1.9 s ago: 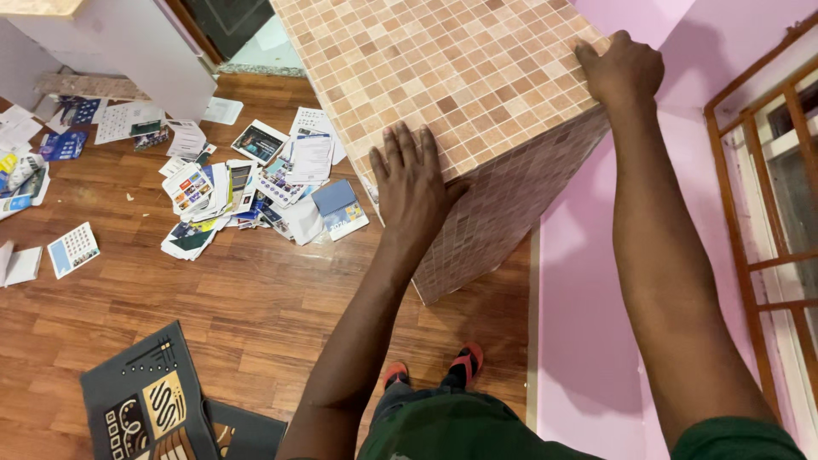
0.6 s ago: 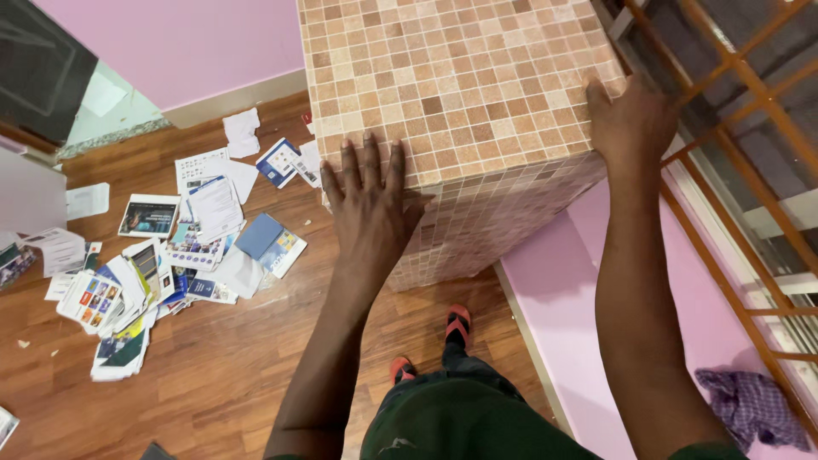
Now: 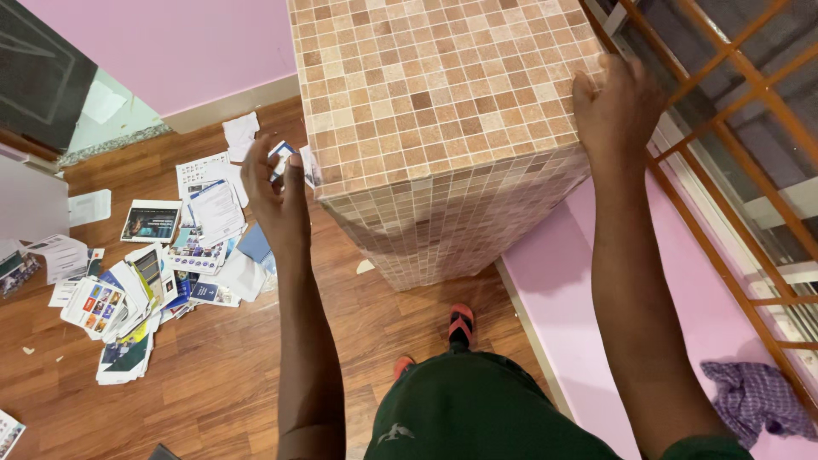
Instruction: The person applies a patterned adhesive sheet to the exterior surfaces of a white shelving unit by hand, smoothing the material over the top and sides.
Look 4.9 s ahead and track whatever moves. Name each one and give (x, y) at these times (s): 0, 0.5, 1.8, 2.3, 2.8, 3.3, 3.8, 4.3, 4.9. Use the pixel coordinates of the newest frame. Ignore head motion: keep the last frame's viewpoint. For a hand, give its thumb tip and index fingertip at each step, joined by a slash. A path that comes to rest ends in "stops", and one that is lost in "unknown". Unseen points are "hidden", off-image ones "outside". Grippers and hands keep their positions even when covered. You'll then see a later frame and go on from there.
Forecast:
tile-patterned shelving unit: (441, 96) (444, 118) (362, 180) (377, 176) (380, 164) (367, 162) (262, 263) (233, 338) (272, 309)
left hand: (294, 158)/(269, 139) (339, 183)/(355, 188) (449, 349)/(430, 314) (452, 332)/(378, 306) (491, 298)/(449, 259) (484, 282)/(457, 264) (284, 397)/(243, 382) (155, 443)/(162, 436) (179, 399)/(192, 394)
right hand: (576, 78)/(606, 60) (567, 92)/(565, 85) (570, 109)/(539, 115) (548, 117)/(535, 111) (543, 89)/(556, 71) (554, 95)/(562, 81) (433, 258)/(453, 220) (390, 303)/(405, 267) (396, 308)/(391, 282)

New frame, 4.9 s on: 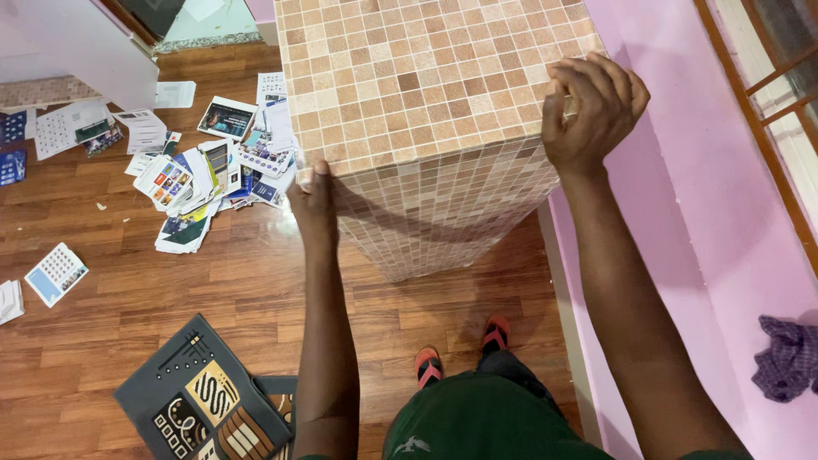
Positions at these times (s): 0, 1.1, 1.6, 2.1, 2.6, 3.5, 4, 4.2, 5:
tile-patterned shelving unit: (435, 83) (503, 127) (447, 141) (424, 109) (452, 128) (574, 179) (638, 164) (638, 146) (617, 136)
left hand: (319, 164)/(318, 178) (467, 222)/(463, 222) (470, 275)/(456, 263) (481, 261)/(417, 241) (529, 225)/(452, 182) (536, 261)/(463, 202) (552, 221)/(505, 152) (547, 218)/(499, 151) (452, 221)/(444, 213)
right hand: (562, 81)/(553, 70) (668, 76)/(659, 46) (619, 77)/(604, 54) (584, 55)/(609, 21) (574, 41)/(604, 27) (741, 180)/(769, 162) (790, 239)/outside (787, 239)/outside (748, 200)/(730, 200)

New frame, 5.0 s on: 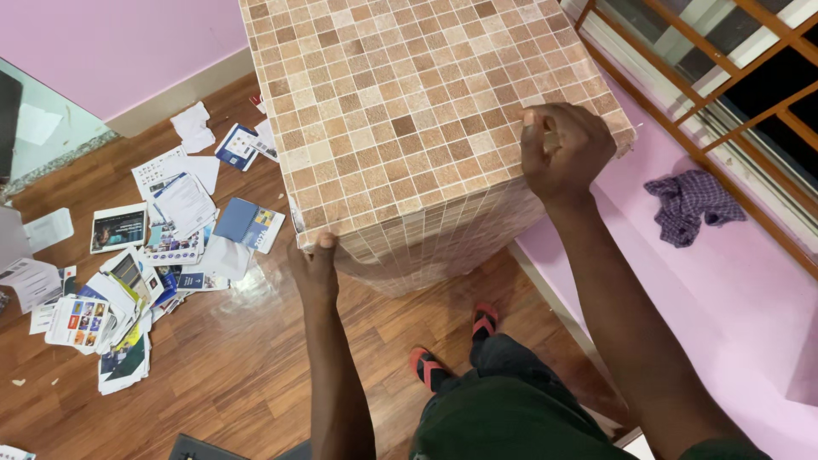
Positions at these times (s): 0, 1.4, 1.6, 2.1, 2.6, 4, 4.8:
tile-patterned shelving unit: (422, 102) (469, 122) (464, 116) (443, 116) (490, 174) (474, 241) (564, 208)
left hand: (332, 237)/(329, 232) (470, 293)/(459, 289) (477, 292)/(469, 284) (508, 285)/(468, 266) (456, 276)/(452, 281) (375, 376)/(343, 332) (559, 370)/(544, 349)
right hand: (533, 113)/(528, 117) (653, 90)/(615, 105) (645, 85)/(615, 101) (648, 57)/(653, 39) (666, 102)/(650, 95) (634, 289)/(610, 262) (809, 205)/(798, 157)

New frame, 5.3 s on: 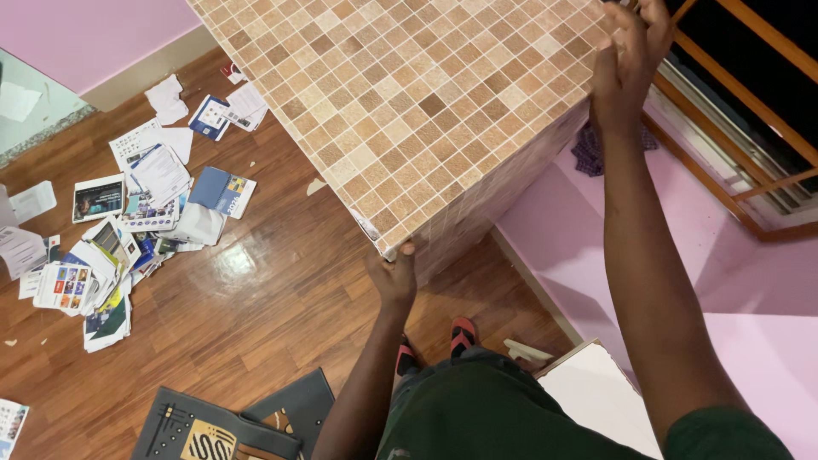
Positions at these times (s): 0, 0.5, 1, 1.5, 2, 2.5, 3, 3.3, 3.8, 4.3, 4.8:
tile-patterned shelving unit: (415, 77) (433, 138) (440, 151) (430, 108) (432, 122) (389, 85) (385, 49) (379, 60) (400, 52) (398, 57) (406, 55)
left hand: (410, 243)/(408, 236) (396, 251)/(395, 263) (387, 261)/(389, 256) (418, 273)/(416, 256) (434, 297)/(447, 274) (355, 241)/(358, 227) (319, 123)/(357, 69) (340, 101)/(354, 53) (352, 88)/(371, 65) (332, 109)/(356, 86) (332, 104)/(358, 85)
right hand: (601, 45)/(602, 15) (607, 57)/(615, 52) (622, 77)/(629, 72) (567, 145)/(607, 111) (428, 235)/(432, 222) (453, 261)/(460, 256) (473, 277)/(488, 266) (488, 295)/(508, 267) (507, 323)/(531, 291) (501, 367)/(530, 341) (516, 270)/(549, 308)

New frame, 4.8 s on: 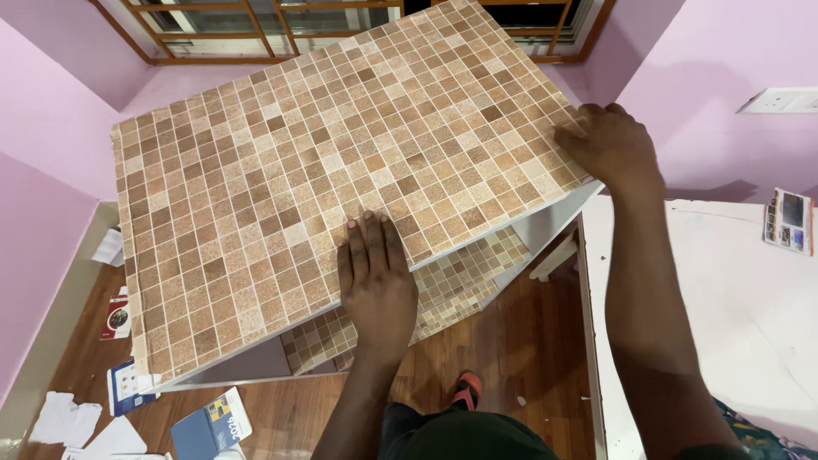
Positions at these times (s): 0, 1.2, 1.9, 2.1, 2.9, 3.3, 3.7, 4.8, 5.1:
tile-patterned shelving unit: (345, 185) (352, 193) (378, 174) (387, 183) (386, 188) (362, 191) (365, 206) (379, 231) (366, 242)
left hand: (383, 256)/(382, 217) (408, 254)/(408, 243) (428, 268)/(431, 242) (436, 309)/(434, 273) (240, 298)/(244, 278) (264, 325)/(289, 295) (252, 366)/(281, 340) (196, 249)/(219, 235) (208, 255)/(237, 229)
right hand: (555, 133)/(583, 120) (588, 130)/(601, 139) (586, 147)/(594, 135) (515, 217)/(520, 199) (254, 398)/(279, 337) (281, 347)/(311, 338) (306, 377)/(335, 348) outside outside

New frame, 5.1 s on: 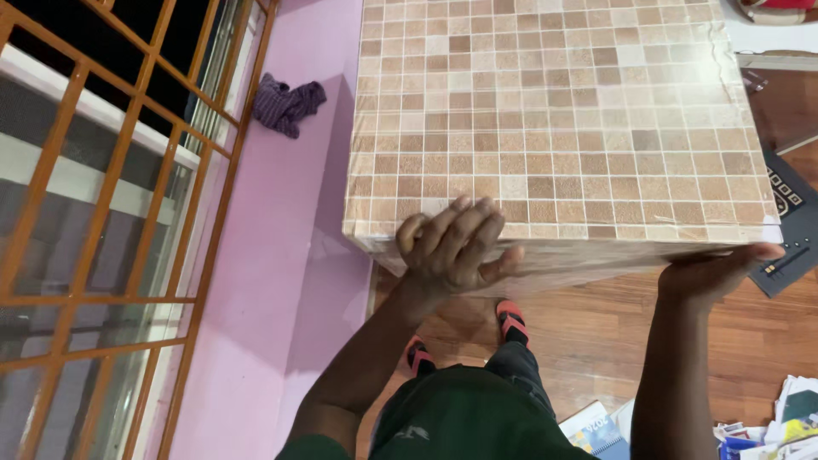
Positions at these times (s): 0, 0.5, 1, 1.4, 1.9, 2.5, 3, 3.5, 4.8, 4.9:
tile-patterned shelving unit: (550, 115) (512, 136) (513, 136) (515, 130) (484, 115) (468, 105) (417, 123) (417, 123) (447, 171) (445, 169)
left hand: (519, 250)/(495, 215) (473, 211)/(440, 169) (457, 201)/(430, 170) (469, 205)/(439, 172) (454, 214)/(427, 180) (414, 212)/(408, 191) (759, 190)/(738, 163) (694, 45)/(680, 32) outside outside
right hand: (770, 261)/(746, 195) (696, 217)/(651, 178) (694, 218)/(645, 176) (698, 223)/(649, 172) (659, 236)/(608, 204) (620, 245)/(588, 227) (656, 223)/(636, 223) (693, 150)/(672, 154) outside outside

